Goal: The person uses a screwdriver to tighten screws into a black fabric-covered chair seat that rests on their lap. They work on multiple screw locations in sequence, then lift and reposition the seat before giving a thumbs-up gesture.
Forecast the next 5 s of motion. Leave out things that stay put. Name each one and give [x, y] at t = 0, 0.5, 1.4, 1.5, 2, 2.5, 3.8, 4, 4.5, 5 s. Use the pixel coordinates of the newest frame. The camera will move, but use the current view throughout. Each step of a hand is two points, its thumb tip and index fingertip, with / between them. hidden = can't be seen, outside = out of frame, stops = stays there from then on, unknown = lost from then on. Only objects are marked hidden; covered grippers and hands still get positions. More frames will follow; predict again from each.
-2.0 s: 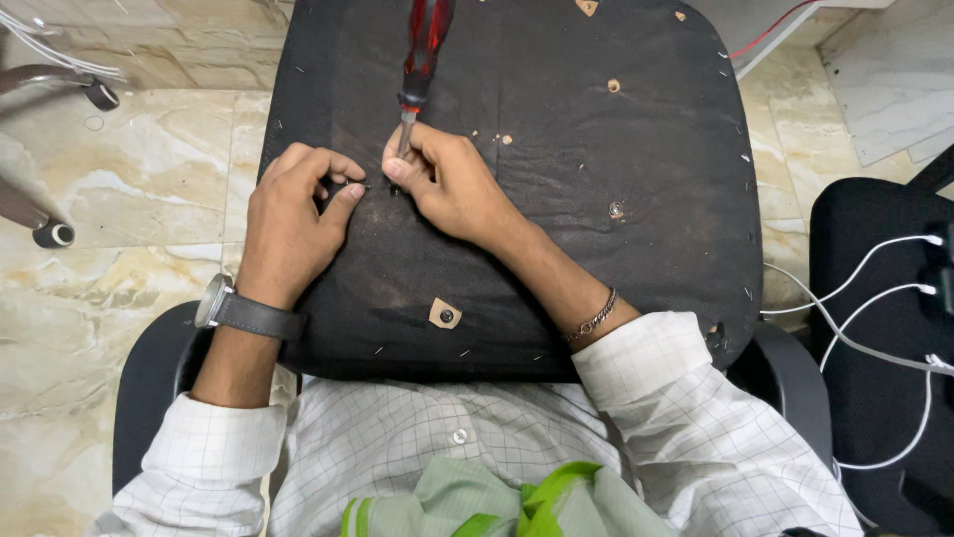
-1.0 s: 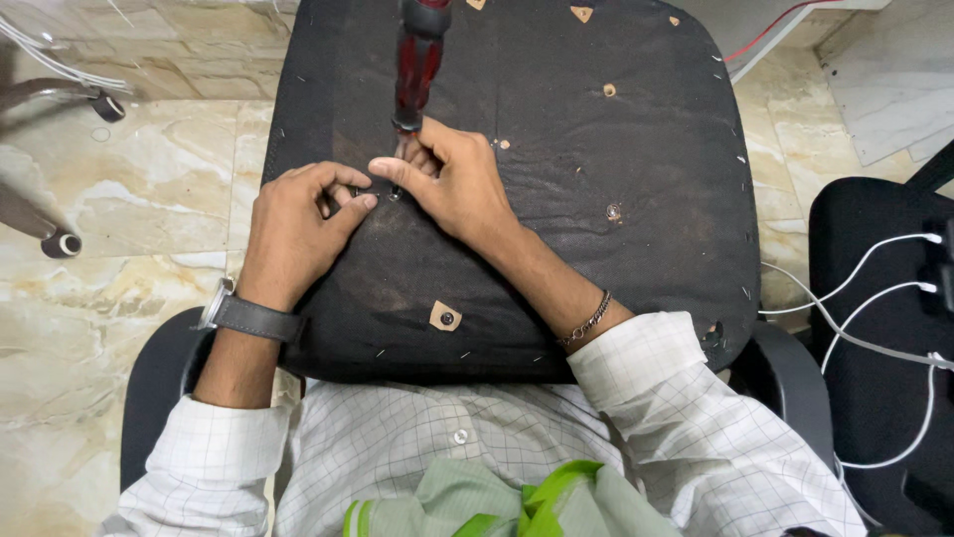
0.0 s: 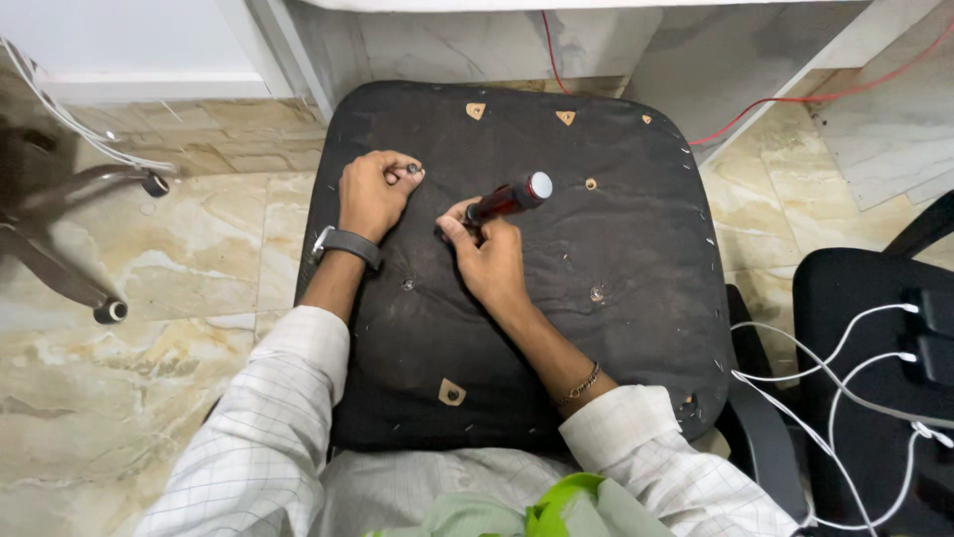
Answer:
red and black screwdriver: [499, 203] [472, 107] [474, 98] [471, 95] [449, 85] [424, 86] [472, 98] [457, 84] [451, 85] [463, 83]
right hand: [444, 219]/[448, 222] [417, 120]/[416, 124] [426, 115]/[425, 120] [423, 114]/[422, 119] [416, 116]/[416, 122] [409, 120]/[410, 124] [423, 130]/[429, 133] [426, 122]/[423, 119] stops

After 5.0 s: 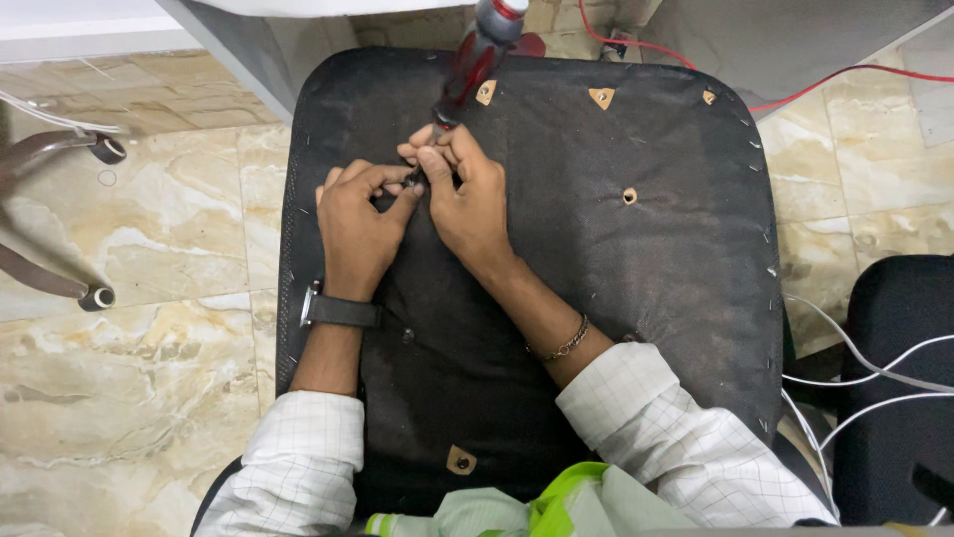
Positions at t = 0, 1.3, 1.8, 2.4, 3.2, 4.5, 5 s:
red and black screwdriver: [467, 78] [443, 83] [454, 83] [451, 81] [445, 91] [448, 86] [448, 82]

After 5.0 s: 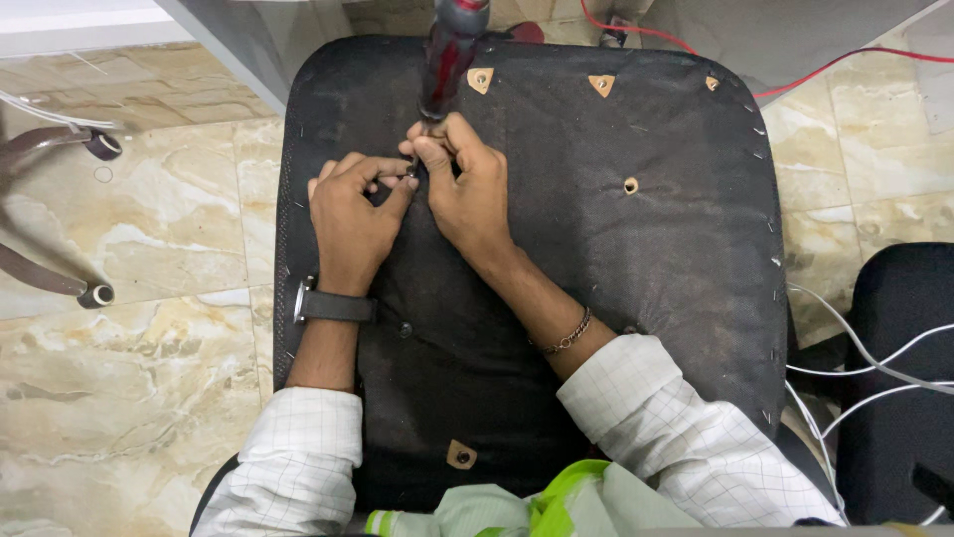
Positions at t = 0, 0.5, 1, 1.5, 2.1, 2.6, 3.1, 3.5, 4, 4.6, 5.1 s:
red and black screwdriver: [446, 70] [425, 74] [440, 65] [447, 69] [437, 83] [439, 74] stops
right hand: [419, 136]/[416, 140] [417, 137]/[411, 139] [420, 131]/[414, 130] [420, 133]/[416, 130] [411, 141]/[421, 145] [420, 135]/[419, 140] [416, 138]/[407, 113] [405, 145]/[413, 142] [406, 141]/[421, 145] [404, 143]/[423, 147] [416, 136]/[415, 138]

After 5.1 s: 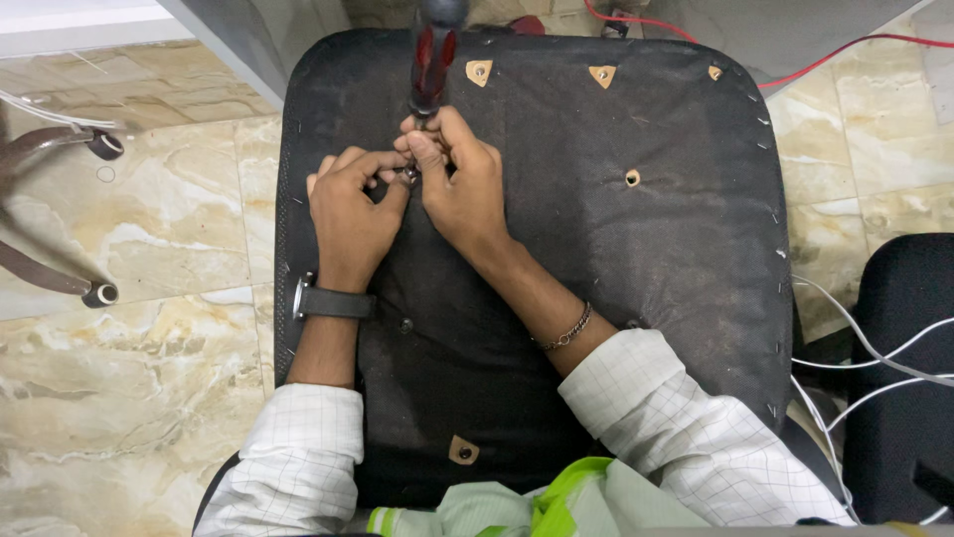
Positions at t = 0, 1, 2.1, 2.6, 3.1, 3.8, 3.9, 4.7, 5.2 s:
red and black screwdriver: [432, 69] [444, 75] [425, 88] [430, 91] [421, 87] [402, 83] [413, 91] [424, 86] [426, 93]
right hand: [412, 131]/[411, 133] [415, 131]/[407, 117] [400, 144]/[403, 134] [397, 139]/[415, 149] [401, 141]/[420, 150] [404, 142]/[401, 144] [400, 144]/[417, 154] [408, 139]/[411, 146] [407, 140]/[405, 139]

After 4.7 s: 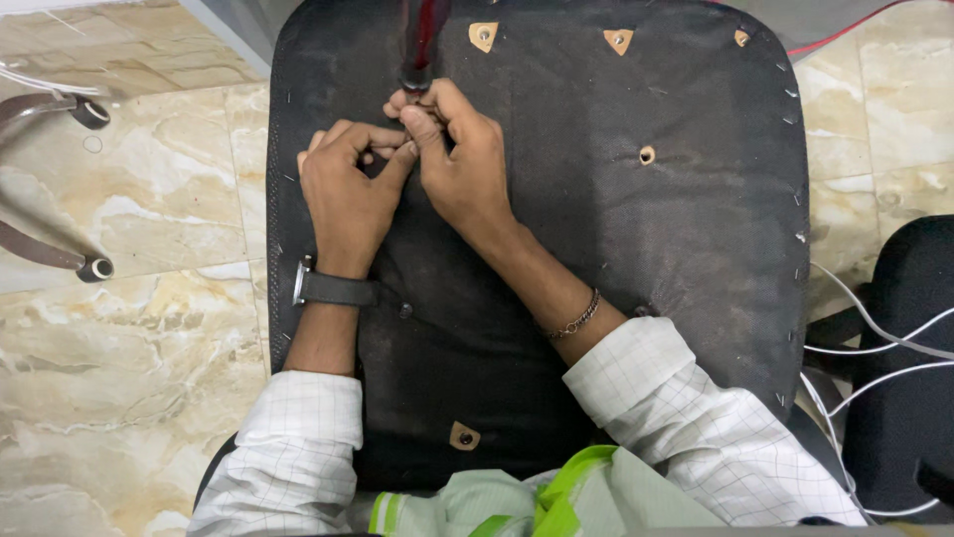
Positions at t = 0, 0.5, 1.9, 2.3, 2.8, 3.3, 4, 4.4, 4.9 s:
red and black screwdriver: [420, 45] [422, 52] [422, 61] [418, 47] [436, 56] [435, 52] [385, 71] [406, 55] [396, 56]
right hand: [403, 105]/[407, 114] [403, 107]/[400, 106] [392, 122]/[417, 124] [402, 114]/[403, 108] [413, 107]/[401, 98] [408, 103]/[399, 81] [386, 124]/[412, 131] [395, 114]/[416, 125] [395, 115]/[410, 123]

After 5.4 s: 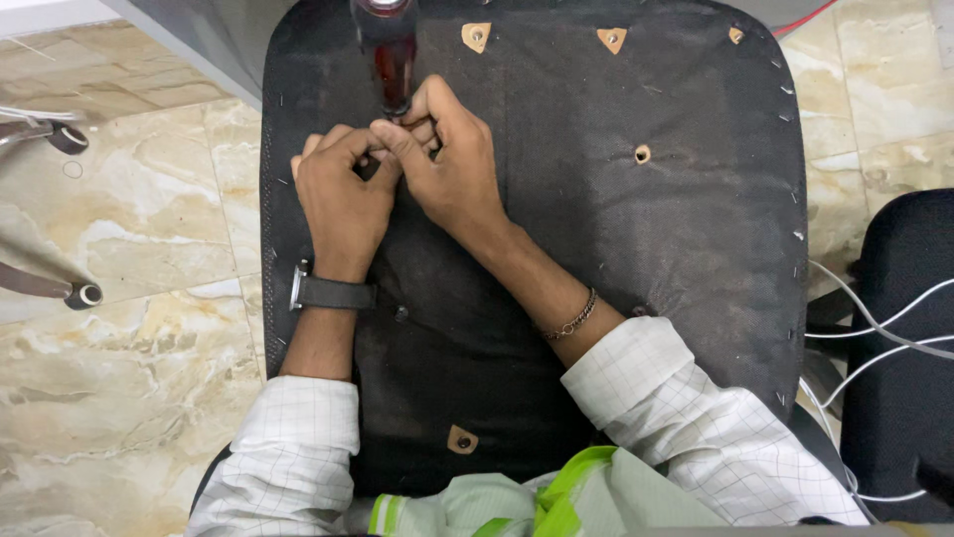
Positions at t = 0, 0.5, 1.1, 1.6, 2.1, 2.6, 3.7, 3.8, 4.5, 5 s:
red and black screwdriver: [391, 67] [403, 52] [385, 57] [412, 44] [390, 46] [399, 44] [418, 45] [406, 46] [404, 51] [373, 58]
right hand: [379, 120]/[406, 127] [390, 117]/[407, 126] [384, 120]/[382, 114] [392, 101]/[391, 99] [387, 107]/[387, 117] [393, 105]/[386, 106] [402, 100]/[392, 90] [394, 106]/[389, 101] [380, 111]/[400, 120] [376, 122]/[381, 113]

